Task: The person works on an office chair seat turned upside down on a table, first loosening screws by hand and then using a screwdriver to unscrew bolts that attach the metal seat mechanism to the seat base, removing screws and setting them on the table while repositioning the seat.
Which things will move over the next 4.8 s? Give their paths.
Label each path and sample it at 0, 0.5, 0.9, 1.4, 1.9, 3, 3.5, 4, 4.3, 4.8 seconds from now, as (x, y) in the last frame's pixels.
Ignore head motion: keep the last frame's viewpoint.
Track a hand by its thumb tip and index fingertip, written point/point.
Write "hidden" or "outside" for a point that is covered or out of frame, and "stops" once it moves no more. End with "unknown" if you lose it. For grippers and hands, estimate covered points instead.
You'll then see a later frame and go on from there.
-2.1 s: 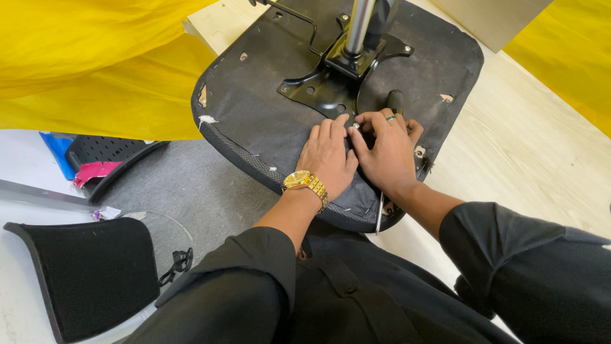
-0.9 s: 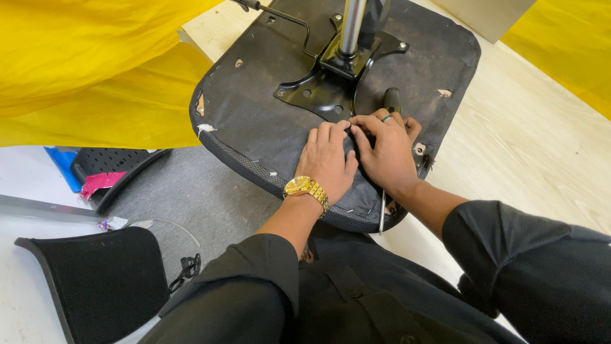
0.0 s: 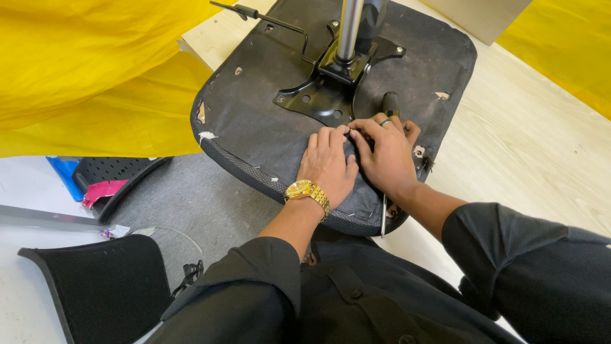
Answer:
left hand: (352, 160)/(345, 129) (352, 160)/(346, 128) (352, 160)/(345, 130) (352, 159)/(345, 129) (352, 159)/(344, 125) (358, 132)/(356, 120) (353, 135)/(352, 128) (353, 128)/(350, 121) (355, 129)/(353, 125) (357, 133)/(358, 126)
right hand: (355, 135)/(353, 128) (353, 135)/(357, 129) (355, 134)/(353, 128) (354, 136)/(356, 125) (353, 134)/(356, 130) (371, 128)/(376, 104) (369, 131)/(369, 107) (370, 134)/(367, 110) stops

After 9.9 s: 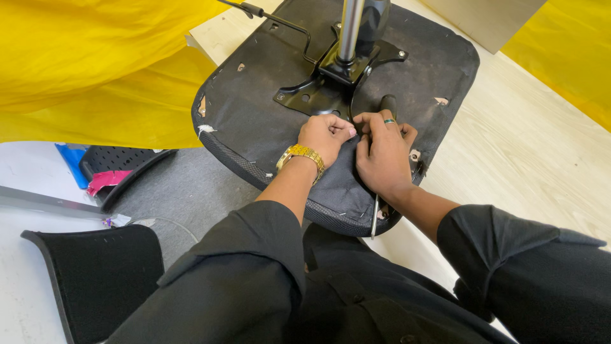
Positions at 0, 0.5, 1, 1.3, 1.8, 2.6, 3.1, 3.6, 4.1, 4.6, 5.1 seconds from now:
left hand: (353, 132)/(351, 130) (355, 129)/(351, 129) (354, 130)/(353, 127) (358, 136)/(348, 130) (360, 132)/(347, 133) (350, 135)/(348, 131) (337, 131)/(342, 127) (335, 130)/(341, 126) (336, 133)/(342, 130) (336, 131)/(342, 128) (340, 137)/(344, 137)
right hand: (365, 140)/(358, 121) (366, 140)/(358, 121) (365, 140)/(358, 122) (364, 137)/(359, 121) (366, 138)/(359, 122) (359, 138)/(356, 127) (353, 133)/(350, 126) (355, 135)/(348, 124) (352, 137)/(353, 120) (352, 131)/(354, 120) (353, 129)/(353, 126)

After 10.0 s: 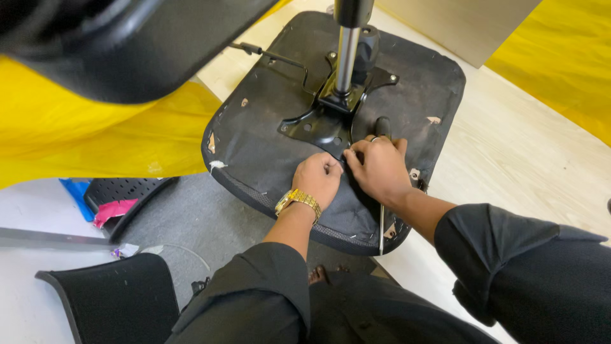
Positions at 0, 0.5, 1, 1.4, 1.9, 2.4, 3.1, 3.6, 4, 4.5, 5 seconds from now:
left hand: (337, 166)/(337, 170) (337, 170)/(337, 174) (331, 174)/(333, 174) (336, 184)/(332, 171) (341, 150)/(342, 146) (334, 160)/(343, 157) (327, 164)/(331, 162) (332, 172)/(339, 172) stops
right hand: (348, 155)/(353, 157) (351, 165)/(366, 166) (350, 168)/(356, 155) (347, 171)/(354, 157) (352, 168)/(361, 168) (357, 165)/(353, 163) (341, 172)/(350, 163) (348, 163)/(348, 156) (349, 164)/(356, 161) (349, 160)/(352, 159) (353, 166)/(345, 161)

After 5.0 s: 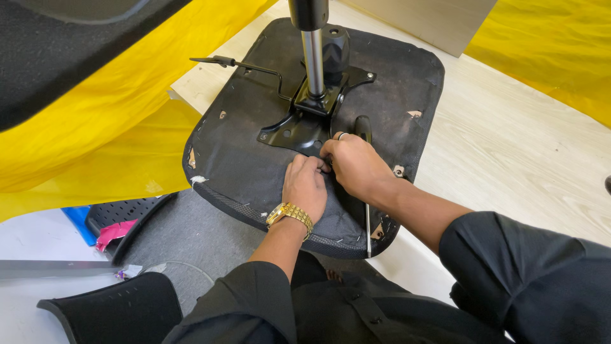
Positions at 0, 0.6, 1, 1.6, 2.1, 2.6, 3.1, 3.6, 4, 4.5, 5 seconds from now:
silver screw: (327, 158) (329, 157) (325, 163) (325, 158) (327, 158) (339, 161) (375, 166) (442, 184) (479, 217) (477, 220) (480, 225)
black-handled screwdriver: (363, 129) (363, 129) (363, 129) (363, 129) (363, 129) (363, 129) (363, 129) (363, 129) (363, 129) (366, 138) (370, 141)
left hand: (318, 172)/(324, 169) (316, 171)/(324, 168) (316, 173)/(321, 168) (314, 173)/(322, 171) (314, 176)/(322, 173) (318, 172)/(323, 168) (362, 182)/(347, 157) (394, 187)/(392, 166) (396, 188)/(382, 148) (377, 185)/(339, 145) (361, 200)/(308, 152)
right hand: (334, 161)/(327, 156) (335, 159)/(331, 154) (329, 165)/(327, 160) (331, 159)/(328, 155) (333, 159)/(329, 157) (346, 164)/(343, 158) (383, 170)/(383, 164) (449, 190)/(449, 189) (481, 222)/(484, 225) (483, 226)/(484, 226) (475, 237)/(501, 220)

